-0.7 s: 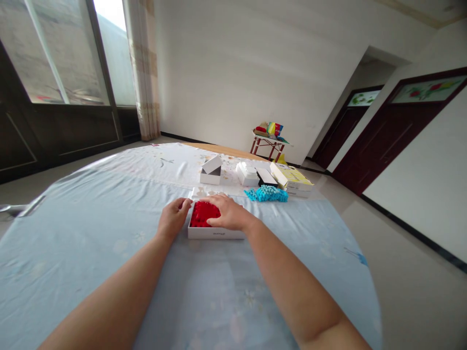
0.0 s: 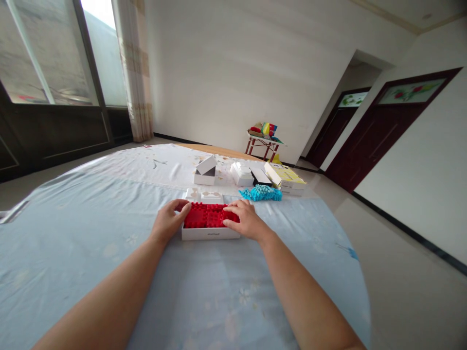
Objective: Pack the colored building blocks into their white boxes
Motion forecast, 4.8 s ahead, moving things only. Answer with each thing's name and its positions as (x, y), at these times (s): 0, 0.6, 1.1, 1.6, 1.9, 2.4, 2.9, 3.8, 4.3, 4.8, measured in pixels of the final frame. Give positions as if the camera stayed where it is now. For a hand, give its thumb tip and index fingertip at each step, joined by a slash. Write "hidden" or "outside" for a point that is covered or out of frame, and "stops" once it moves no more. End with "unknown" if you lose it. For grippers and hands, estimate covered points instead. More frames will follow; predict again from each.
white molded plastic tray: (204, 196) (204, 196) (204, 196) (204, 196) (205, 195) (199, 185) (215, 209) stops
left hand: (190, 206)/(190, 206) (189, 205)/(189, 205) (175, 189)/(175, 187) (191, 200)/(189, 186) (193, 202)/(194, 190) (182, 195)/(181, 181) (199, 217)/(201, 196) (198, 223)/(198, 191) (191, 221)/(193, 195) (190, 219)/(193, 196)
right hand: (225, 222)/(223, 211) (233, 217)/(229, 207) (256, 215)/(251, 213) (255, 216)/(250, 214) (255, 216)/(250, 214) (255, 217)/(250, 215) (255, 217)/(250, 215) (255, 214)/(251, 210) (238, 220)/(237, 202) (234, 231)/(239, 198)

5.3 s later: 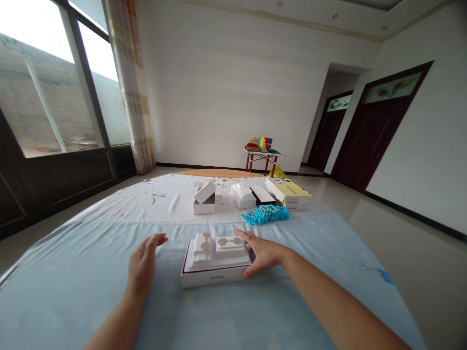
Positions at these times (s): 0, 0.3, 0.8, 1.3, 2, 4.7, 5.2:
white box of red blocks: (217, 272) (226, 256) (233, 207) (226, 206) (231, 205) stops
white molded plastic tray: (217, 250) (228, 239) (236, 197) (228, 195) stops
open white box base: (204, 206) (204, 206) (204, 206) (204, 206) (202, 207) (230, 287) (230, 287)
white box lid with print: (205, 192) (205, 192) (205, 192) (205, 192) (206, 193) (249, 226) (248, 230)
left hand: (158, 235)/(165, 237) (169, 237)/(174, 243) stops
right hand: (248, 281)/(234, 229) (250, 265)/(244, 223) (237, 217)/(252, 198) (221, 211)/(242, 197) (207, 214)/(208, 206) (272, 226)/(275, 224) (266, 231)/(272, 221)

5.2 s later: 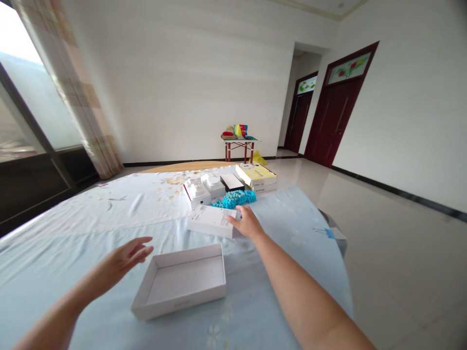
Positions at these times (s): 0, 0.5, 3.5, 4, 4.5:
white box lid with print: (212, 220) (199, 221) (134, 232) stops
pile of blue building blocks: (235, 199) (235, 199) (229, 220) (229, 228) (224, 230)
left hand: (150, 254)/(154, 244) (121, 243)/(127, 245) unknown
right hand: (228, 218)/(236, 207) (213, 228)/(218, 203) (238, 207)/(243, 204) (241, 213)/(247, 210) (248, 209)/(249, 206)

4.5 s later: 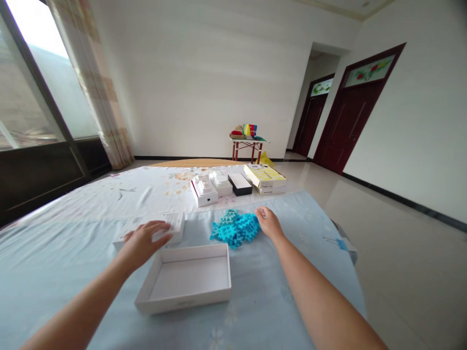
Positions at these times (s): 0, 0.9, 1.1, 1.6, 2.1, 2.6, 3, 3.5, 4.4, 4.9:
open white box base: (187, 278) (189, 277) (185, 280) (182, 282) (181, 283) (175, 276) (174, 274) (176, 273) (176, 261) (177, 262)
teal square building block: hidden hidden hidden hidden hidden hidden (227, 220) (225, 220) (161, 260) (162, 266)
left hand: (172, 232)/(172, 225) (154, 236)/(156, 242) (154, 237)/(157, 243) (157, 241)/(159, 253) (155, 265)/(158, 265) (156, 252)/(159, 258) (156, 250)/(162, 255) (156, 248)/(159, 253) (149, 239)/(150, 250) (154, 243)/(155, 247)
right hand: (256, 210)/(257, 208) (222, 247)/(222, 248) (216, 239)/(216, 241) (235, 213)/(235, 207) (226, 217)/(229, 210) (222, 221)/(225, 210) (221, 228)/(220, 215) (223, 229)/(218, 215) (153, 280)/(151, 250) (168, 265)/(169, 255)

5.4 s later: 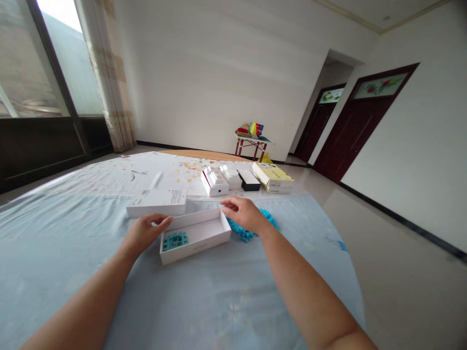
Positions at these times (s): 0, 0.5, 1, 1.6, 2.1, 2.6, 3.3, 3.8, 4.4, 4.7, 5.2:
stack of blue square blocks: hidden hidden hidden hidden (249, 226) (247, 225) (244, 228) (229, 216) (178, 236) stops
left hand: (173, 219)/(170, 224) (161, 213)/(166, 215) (164, 212)/(171, 215) (165, 213)/(170, 217) (163, 212)/(170, 217) (159, 211)/(169, 217) (160, 212)/(167, 220) (162, 215)/(164, 229) (163, 214)/(168, 225) (167, 215)/(166, 230) (170, 218)/(169, 225)
right hand: (223, 211)/(219, 204) (239, 232)/(233, 215) (237, 228)/(238, 213) (249, 230)/(242, 210) (252, 238)/(244, 217) (247, 236)/(239, 216) (247, 240)/(238, 222) (228, 226)/(221, 202) (180, 245)/(174, 222) (198, 229)/(190, 222) (209, 220)/(201, 213)

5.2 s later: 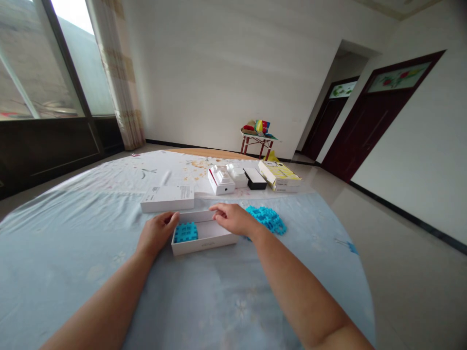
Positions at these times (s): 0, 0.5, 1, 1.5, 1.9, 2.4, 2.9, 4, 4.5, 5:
blue square frame block: hidden hidden hidden hidden (270, 207) (255, 208) (252, 211) (227, 209) (205, 230) (206, 232)
right hand: (217, 218)/(209, 210) (252, 239)/(244, 219) (259, 238)/(243, 225) (254, 235)/(244, 216) (268, 213)/(268, 197) (253, 211)/(258, 200) (256, 217)/(254, 205) (232, 220)/(220, 199) (216, 239)/(199, 223) (218, 230)/(205, 227)

